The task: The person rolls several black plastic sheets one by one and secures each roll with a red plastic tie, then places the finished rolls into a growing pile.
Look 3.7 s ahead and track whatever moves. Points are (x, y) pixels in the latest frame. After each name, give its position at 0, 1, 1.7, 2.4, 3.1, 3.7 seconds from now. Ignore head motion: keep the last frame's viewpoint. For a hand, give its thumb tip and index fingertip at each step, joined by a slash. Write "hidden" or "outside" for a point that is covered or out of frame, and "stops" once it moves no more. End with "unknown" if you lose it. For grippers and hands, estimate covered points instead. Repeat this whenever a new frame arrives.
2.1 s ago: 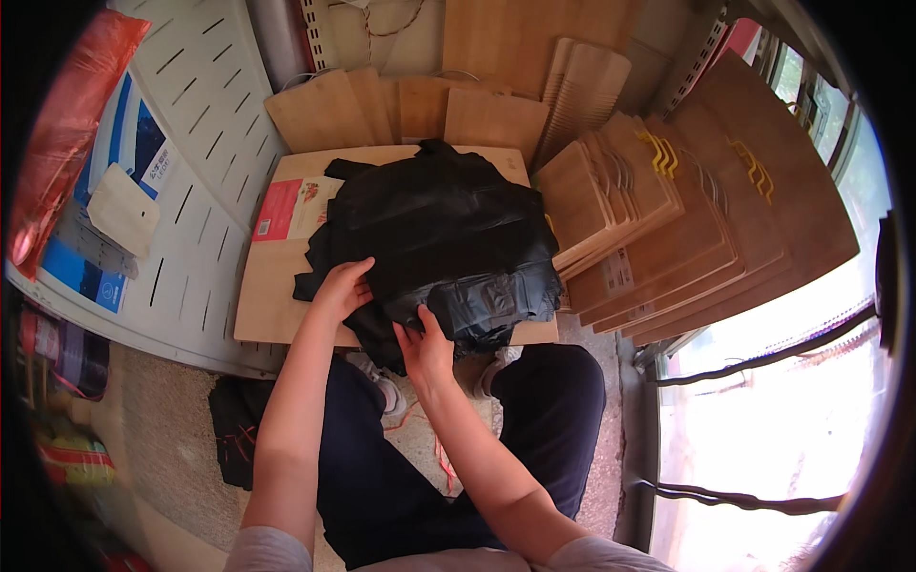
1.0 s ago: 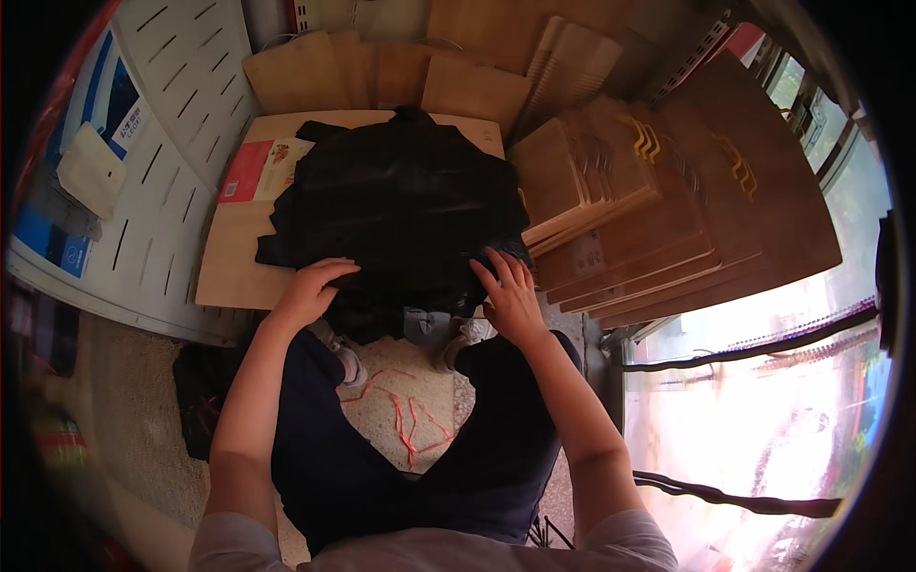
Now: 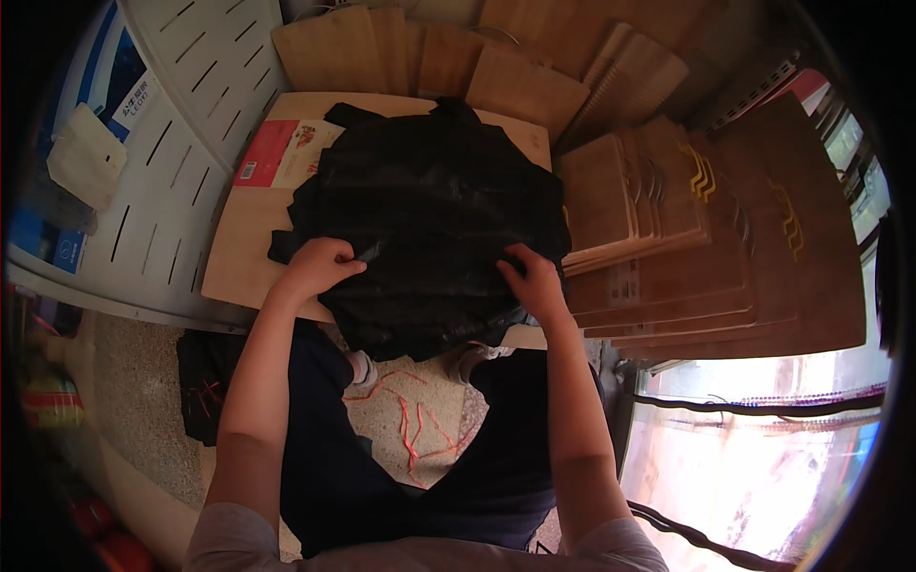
black plastic sheet: (432, 240) (423, 226) (434, 215) (424, 224) (429, 251) (415, 233)
left hand: (362, 273)/(349, 266) (402, 297)/(429, 264) (411, 215)/(409, 197) (376, 214)/(397, 152) (383, 272)/(385, 230) (388, 305)/(373, 239)
right hand: (503, 264)/(509, 249) (516, 158)/(498, 168) (496, 152)/(492, 148) (514, 256)/(485, 226) (474, 323)/(485, 249) (474, 304)/(479, 244)

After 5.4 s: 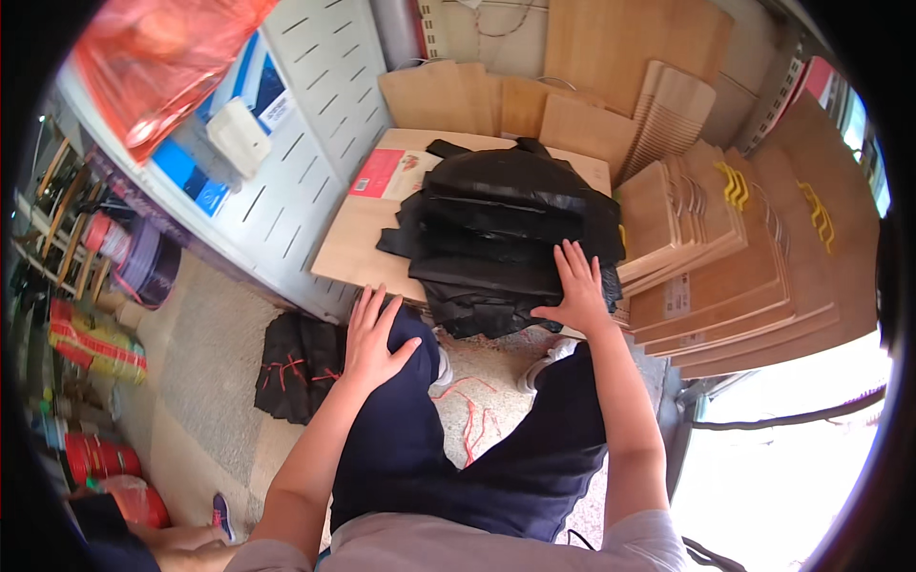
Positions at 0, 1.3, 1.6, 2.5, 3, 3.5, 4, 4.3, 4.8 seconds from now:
black plastic sheet: (501, 232) (513, 243) (504, 243) (508, 236) (515, 232) (514, 238) (491, 214) (476, 197) (479, 206)
left hand: (415, 340)/(400, 299) (466, 252)/(467, 232) (468, 298)/(468, 238) (467, 220)/(452, 221) (492, 228)/(482, 210) (491, 232)/(479, 223) (472, 213)/(446, 195) (467, 208)/(440, 198) (468, 232)/(460, 232)
right hand: (538, 309)/(561, 245) (549, 258)/(561, 229) (534, 285)/(552, 242) (579, 242)/(581, 243) (578, 240)/(587, 219) (575, 231)/(589, 212) (584, 447)/(581, 448) (555, 405)/(552, 406) (578, 352)/(577, 354)

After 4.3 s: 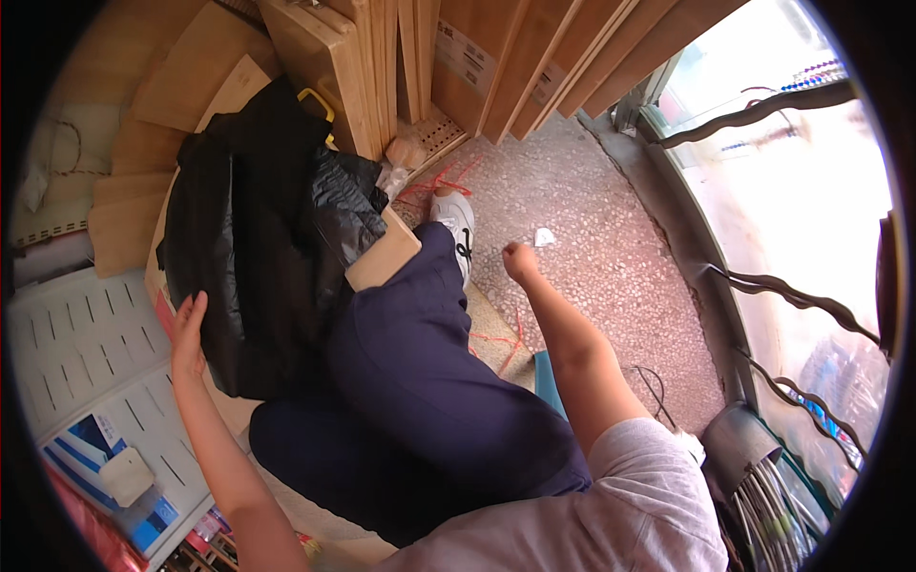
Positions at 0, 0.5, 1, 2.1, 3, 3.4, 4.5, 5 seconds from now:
black plastic sheet: (208, 250) (215, 254) (232, 263) (174, 371) (185, 385) stops
red plastic tie: (438, 186) (456, 171) (517, 189) (142, 406) (172, 358) (176, 342) (173, 363) (160, 401)
left hand: (202, 292)/(197, 293) (222, 309)/(230, 300) (227, 301)/(235, 290) (203, 333)/(210, 294) (234, 294)/(227, 303) (207, 297)/(208, 293) (206, 285)/(210, 285) (210, 283)/(227, 267)
right hand: (507, 251)/(507, 251) (471, 183)/(473, 183) (534, 198)/(531, 198) (214, 256)/(215, 263) (245, 204)/(236, 202) (255, 175)/(247, 168) (210, 256)/(227, 260) (232, 283)/(235, 281)

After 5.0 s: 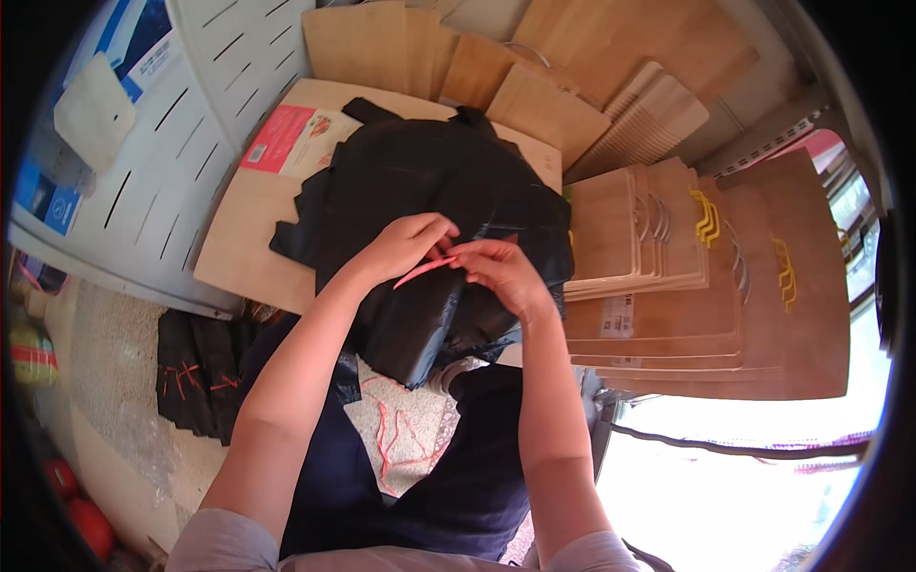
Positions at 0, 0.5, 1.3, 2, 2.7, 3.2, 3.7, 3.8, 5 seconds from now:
black plastic sheet: (439, 272) (439, 272) (439, 272) (439, 272) (439, 272) (439, 272) (439, 272) (439, 272) (414, 265)
red plastic tie: (447, 259) (445, 243) (428, 253) (440, 252) (454, 250) (426, 249) (435, 264) (432, 266) (430, 243)
left hand: (445, 226)/(455, 235) (437, 249)/(442, 247) (398, 239)/(395, 241) (425, 251)/(432, 244) (439, 277)/(444, 274) (427, 267)/(425, 260) (426, 267)/(427, 260) (422, 263)/(421, 260) (385, 322)/(380, 291)
right hand: (464, 255)/(455, 251) (461, 251)/(461, 246) (459, 254)/(454, 257) (443, 251)/(434, 253) (449, 269)/(444, 273) (442, 265)/(442, 256) (442, 265)/(436, 265) (440, 265)/(432, 263) (453, 265)/(437, 255)

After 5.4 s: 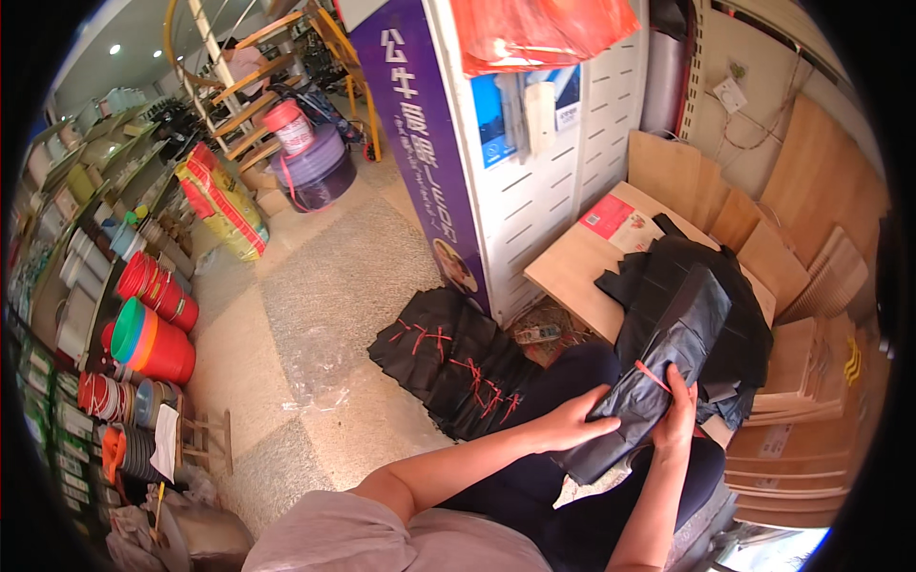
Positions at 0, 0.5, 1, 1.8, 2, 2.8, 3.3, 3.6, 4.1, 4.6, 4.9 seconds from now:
black plastic sheet: (651, 376) (538, 423) (420, 397) (448, 362) (445, 361) (445, 361) (445, 361) hidden hidden hidden hidden
red plastic tie: (651, 376) (565, 429) (440, 391) (460, 353) (450, 361) (450, 361) (450, 361) hidden hidden hidden hidden
left hand: (619, 422)/(621, 394) (495, 449)/(508, 418) (407, 409)/(411, 392) (442, 366)/(434, 360) (429, 366)/(422, 361) (467, 419)/(485, 392) (459, 423)/(478, 401) (469, 392)/(475, 380) (545, 292)/(546, 272) (604, 322)/(597, 307) (606, 327)/(595, 323)
right hand: (676, 368)/(675, 354) (636, 388)/(644, 369) (610, 397)/(610, 384) (689, 428)/(689, 422) (690, 423)/(691, 417) (716, 429)/(718, 422) (724, 483)/(725, 477) (666, 535)/(666, 532) (699, 452)/(697, 447) (718, 375)/(732, 374) (723, 373)/(733, 375)

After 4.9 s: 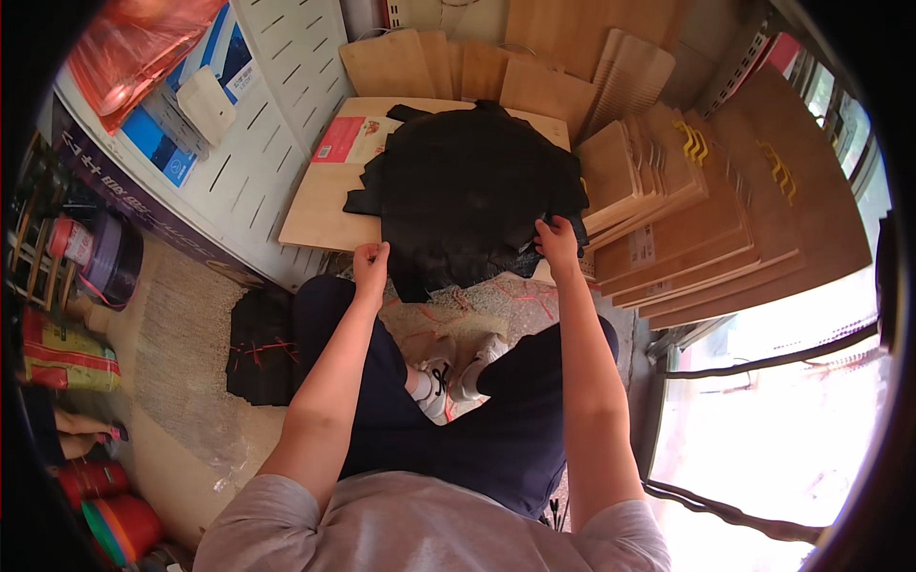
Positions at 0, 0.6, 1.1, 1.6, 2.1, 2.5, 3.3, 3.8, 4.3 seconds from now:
left hand: (387, 244)/(378, 245) (387, 264)/(387, 254) (385, 267)/(386, 258) (397, 224)/(408, 225) (399, 256)/(411, 235) (403, 257)/(420, 230) (406, 254)/(420, 226) (412, 236)/(418, 227) (423, 205)/(418, 188)
right hand: (536, 219)/(553, 214) (515, 234)/(534, 198) (527, 250)/(525, 233) (562, 281)/(557, 263) (554, 244)/(557, 236) (546, 208)/(543, 194) (540, 243)/(520, 217) (541, 243)/(533, 229) (533, 221)/(540, 208)

